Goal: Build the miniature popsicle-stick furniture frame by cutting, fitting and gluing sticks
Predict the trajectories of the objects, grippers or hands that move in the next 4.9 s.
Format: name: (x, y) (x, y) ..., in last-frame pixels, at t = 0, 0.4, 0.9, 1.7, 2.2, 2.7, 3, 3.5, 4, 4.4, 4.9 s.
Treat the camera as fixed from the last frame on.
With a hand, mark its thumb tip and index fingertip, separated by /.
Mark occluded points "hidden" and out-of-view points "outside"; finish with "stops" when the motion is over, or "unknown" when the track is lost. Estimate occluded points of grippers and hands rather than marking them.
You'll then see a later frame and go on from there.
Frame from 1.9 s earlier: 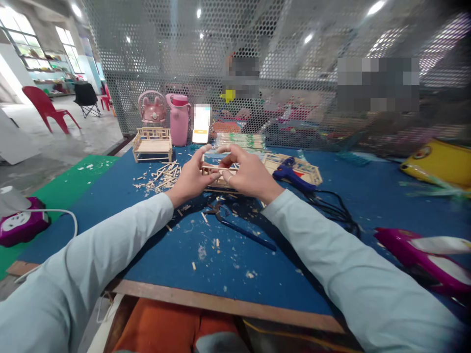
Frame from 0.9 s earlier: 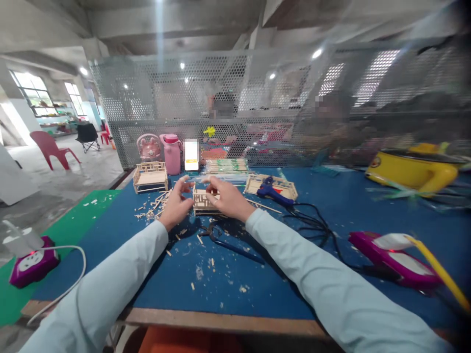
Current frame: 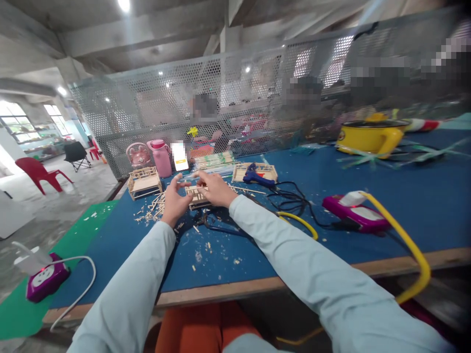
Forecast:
miniature stick furniture frame with lattice rail: (198, 197) (199, 197) (205, 194) (206, 196) (199, 187) stops
blue hot glue gun: (255, 176) (255, 176) (256, 170) (258, 158) (220, 175) (216, 174) stops
left hand: (192, 195)/(183, 174) (199, 199)/(186, 174) (195, 202)/(183, 176) (195, 198)/(196, 195) (187, 187)/(187, 186) stops
right hand: (199, 189)/(192, 179) (202, 190)/(192, 183) (239, 158)/(235, 149) (251, 156)/(251, 155) (219, 179)/(219, 183) (214, 178)/(218, 185) (213, 179)/(212, 181) (214, 180)/(215, 182) (214, 181)/(218, 188) stops

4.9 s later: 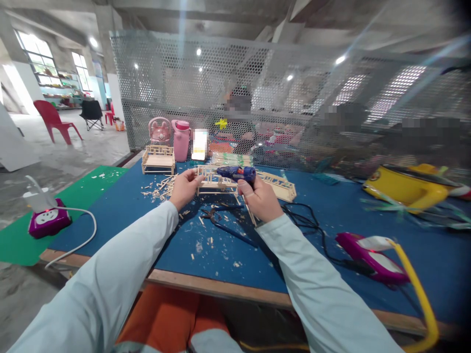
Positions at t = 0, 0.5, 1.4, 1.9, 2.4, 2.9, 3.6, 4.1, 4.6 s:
blue hot glue gun: (241, 175) (243, 175) (240, 173) (242, 174) (244, 174) (248, 172) (298, 164) (281, 180) (272, 185)
left hand: (205, 177)/(204, 175) (205, 176)/(204, 174) (206, 177)/(205, 175) (205, 177)/(206, 174) (205, 177)/(205, 174) (206, 177)/(205, 174) (204, 190)/(204, 185) (205, 188)/(205, 184) (191, 190)/(197, 175)
right hand: (238, 179)/(239, 186) (241, 179)/(243, 188) (237, 178)/(238, 184) (239, 179)/(241, 189) (240, 178)/(240, 185) (245, 176)/(242, 181) (286, 172)/(297, 166) (277, 184)/(280, 176) (254, 186)/(251, 187)

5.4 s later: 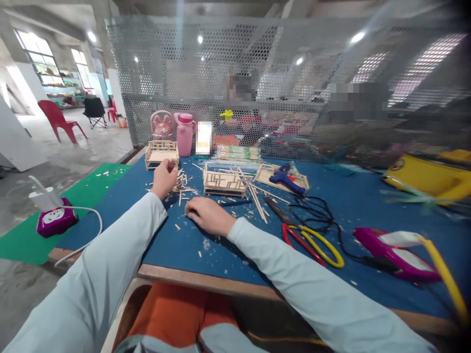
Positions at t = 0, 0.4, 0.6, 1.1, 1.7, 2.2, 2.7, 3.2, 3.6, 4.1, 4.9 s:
left hand: (176, 167)/(176, 162) (198, 179)/(200, 168) (208, 183)/(210, 164) (213, 183)/(215, 168) (193, 175)/(199, 159) (178, 192)/(176, 191) (170, 180)/(174, 176) (173, 172)/(179, 168) (183, 182)/(183, 184) (173, 182)/(174, 183) (187, 190)/(185, 187)
right hand: (191, 212)/(188, 216) (224, 183)/(224, 182) (225, 180)/(223, 178) (223, 179)/(221, 177) (224, 180)/(222, 178) (206, 195)/(199, 190) (208, 193)/(202, 190) (208, 195)/(201, 191) (206, 196)/(200, 193) (207, 197)/(201, 193) (222, 206)/(233, 216)

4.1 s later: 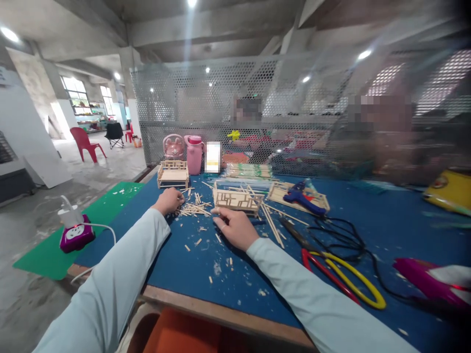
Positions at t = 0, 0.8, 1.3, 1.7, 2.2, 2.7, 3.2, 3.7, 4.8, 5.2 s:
short thin wooden stick: hidden hidden hidden hidden hidden (179, 189) (225, 210) (230, 216) (227, 209) (230, 200)
left hand: (182, 202)/(183, 202) (195, 210)/(194, 207) (189, 207)/(190, 207) (182, 197)/(182, 196) (174, 198)/(176, 196) (179, 191)/(180, 190) (228, 212)/(227, 211) (240, 217)/(230, 225) (221, 207)/(221, 202) (220, 197)/(224, 175)
right hand: (215, 218)/(209, 214) (231, 228)/(243, 240) (228, 236)/(231, 244) (229, 233)/(232, 242) (228, 232)/(231, 242) (231, 230)/(233, 238) (322, 249)/(327, 259) (245, 256)/(249, 263) (234, 207)/(232, 210) (235, 203)/(235, 208)

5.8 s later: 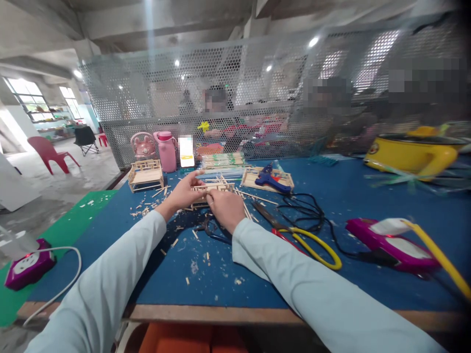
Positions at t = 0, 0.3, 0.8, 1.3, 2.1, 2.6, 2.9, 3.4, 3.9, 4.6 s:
left hand: (208, 192)/(206, 174) (209, 193)/(207, 174) (207, 192)/(206, 174) (208, 191)/(204, 174) (207, 192)/(206, 175) (201, 178)/(204, 173) (182, 176)/(186, 181) (187, 188)/(190, 194) stops
right hand: (208, 194)/(209, 198) (210, 195)/(210, 198) (207, 195)/(210, 197) (210, 189)/(203, 183) (207, 197)/(209, 197) (207, 194)/(207, 197) stops

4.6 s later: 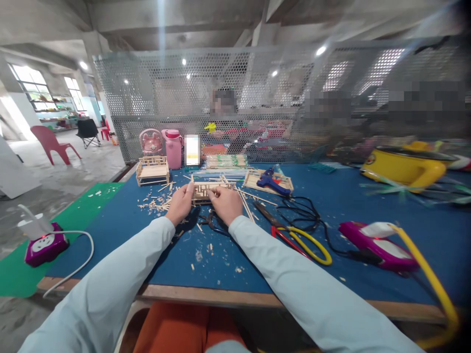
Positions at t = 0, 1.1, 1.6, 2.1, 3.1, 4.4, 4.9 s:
dark blue-handled cutting pliers: (216, 226) (216, 226) (216, 226) (216, 226) (230, 212) (215, 202) (212, 200)
short thin wooden stick: (209, 189) (209, 190) (209, 189) (212, 199) (191, 181) (192, 181) (200, 184)
left hand: (193, 182)/(199, 191) (194, 183)/(199, 191) (194, 183)/(199, 191) (206, 191)/(204, 206) (196, 186)/(202, 194) (192, 180)/(199, 191) (197, 183)/(202, 194)
right hand: (209, 191)/(210, 192) (209, 191)/(210, 193) (208, 191)/(210, 194) (218, 207)/(217, 209) (236, 213)/(237, 211) (221, 222)/(205, 194) (218, 224)/(201, 200)

